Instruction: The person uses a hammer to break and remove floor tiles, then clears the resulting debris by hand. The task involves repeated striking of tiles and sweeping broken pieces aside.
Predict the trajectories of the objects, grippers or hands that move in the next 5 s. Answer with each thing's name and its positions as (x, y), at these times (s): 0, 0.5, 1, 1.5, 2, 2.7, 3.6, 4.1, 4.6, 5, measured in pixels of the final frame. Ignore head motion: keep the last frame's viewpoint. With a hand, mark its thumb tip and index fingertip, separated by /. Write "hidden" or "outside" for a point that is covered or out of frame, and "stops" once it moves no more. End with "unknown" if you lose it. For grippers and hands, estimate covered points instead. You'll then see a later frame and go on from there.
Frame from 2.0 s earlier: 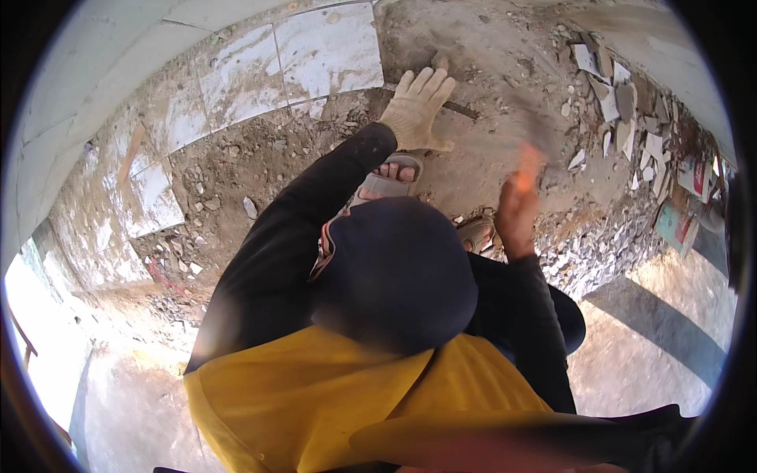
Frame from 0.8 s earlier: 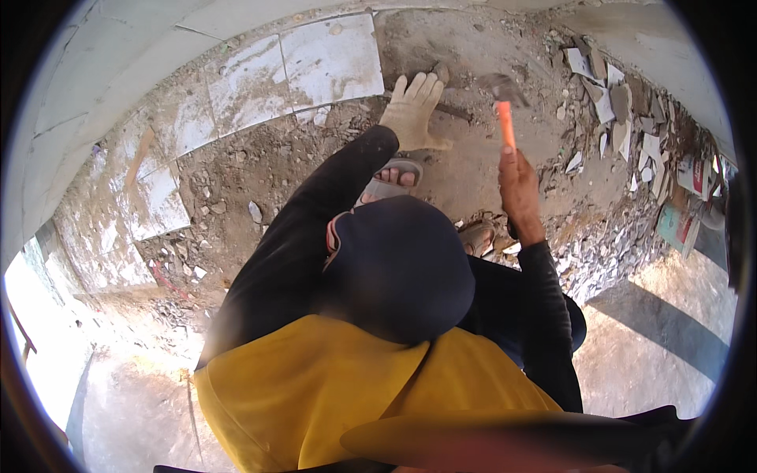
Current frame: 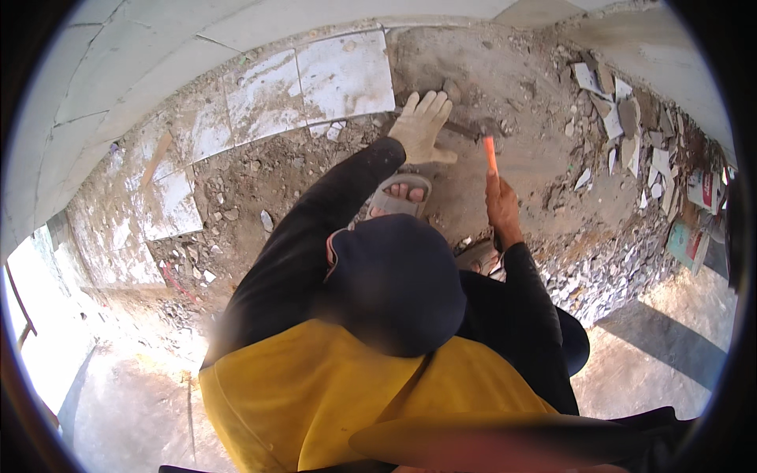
orange-handled claw hammer: (491, 160) (499, 169) (502, 179) (506, 187) (512, 174) (496, 173) (502, 182) stops
large white floor tile: (345, 76) (341, 68) (342, 67) (321, 59) (315, 65) (323, 69) hidden hidden hidden hidden
left hand: (452, 155)/(449, 103) (395, 112)/(392, 108) (391, 115)/(390, 114) (350, 88)/(342, 86) (298, 54)/(285, 46) (316, 62)/(308, 62) (405, 52)/(385, 36) (472, 139)/(476, 110) (361, 162)/(349, 143) (366, 128)/(349, 103)
right hand: (488, 168)/(487, 187) (494, 179)/(493, 197) (499, 188)/(495, 205) (499, 191)/(490, 207) (507, 181)/(496, 199) (491, 177)/(477, 192) (493, 186)/(479, 204) stops

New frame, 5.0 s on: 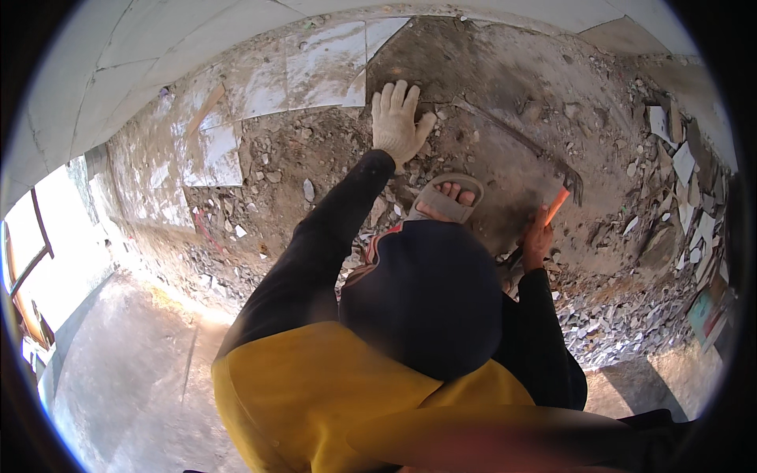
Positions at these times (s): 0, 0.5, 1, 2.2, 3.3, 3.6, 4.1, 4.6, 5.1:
orange-handled claw hammer: (555, 207) (556, 207) (556, 208) (552, 206) (568, 189) (562, 158) (574, 154) (502, 115) (509, 133)
steel chisel: (503, 125) (503, 125) (503, 125) (473, 141) (443, 55) (444, 53) (440, 51) stops
small triangular tile shard: (356, 92) (358, 90) (434, 96) hidden hidden hidden hidden hidden hidden
left hand: (429, 117)/(415, 87) (373, 105)/(351, 83) (451, 115)/(438, 92) (488, 157)/(494, 146) (473, 74)/(463, 66) (477, 70)/(467, 60) (472, 66)/(455, 58) stops
right hand: (544, 206)/(527, 220) (545, 204)/(530, 219) (544, 207)/(529, 222) (539, 206)/(526, 219) (560, 195)/(538, 202) (550, 157)/(526, 159) (564, 152)/(540, 152) (493, 116)/(477, 125) (499, 133)/(483, 139)

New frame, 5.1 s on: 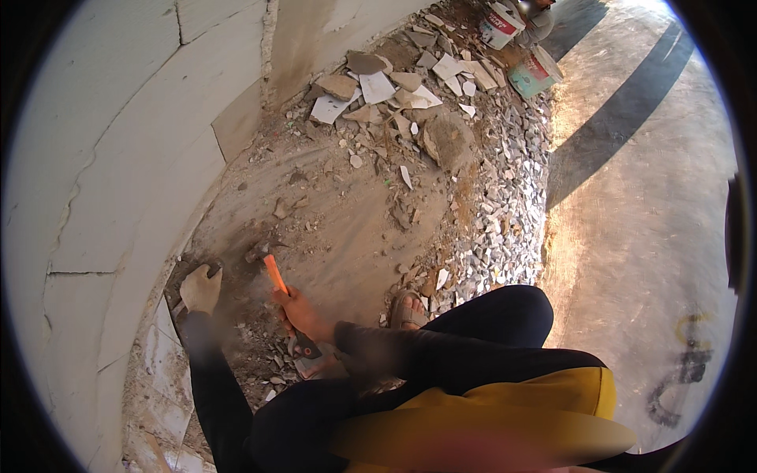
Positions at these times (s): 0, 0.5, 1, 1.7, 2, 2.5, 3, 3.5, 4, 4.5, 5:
orange-handled claw hammer: (277, 278) (276, 276) (275, 277) (274, 281) (275, 278) (282, 273) (261, 279) (393, 162) (324, 194) (287, 229) (264, 279)
right hand: (272, 288)/(274, 300) (280, 290)/(277, 296) (277, 300)/(278, 306) (274, 301)/(281, 308) (272, 303)/(281, 310) (286, 296)/(282, 306) (267, 294)/(268, 312) (379, 175)/(363, 188) (330, 217)/(325, 234) (303, 249)/(302, 265) (286, 274)/(286, 291)

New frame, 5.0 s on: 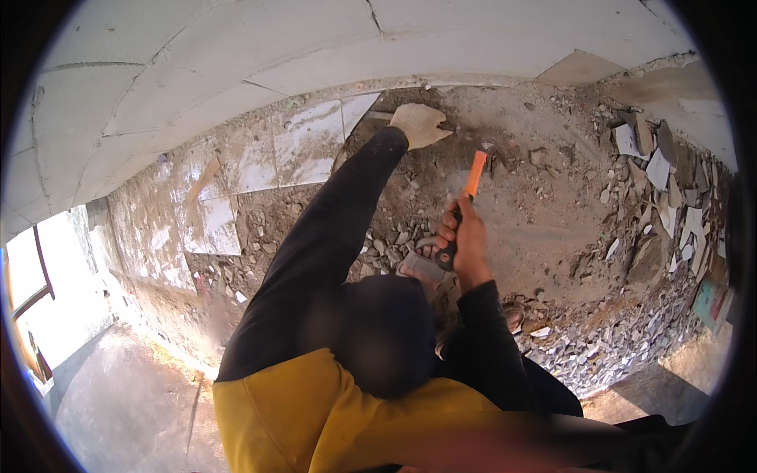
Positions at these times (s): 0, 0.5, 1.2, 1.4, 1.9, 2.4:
orange-handled claw hammer: (473, 180) (612, 255) (541, 210) (527, 175) (471, 171) (638, 277)
right hand: (492, 198)/(477, 208) (602, 226)/(580, 219) (592, 221)/(569, 209) (536, 200)/(526, 211) (516, 198)/(502, 201) (616, 237)/(596, 234)

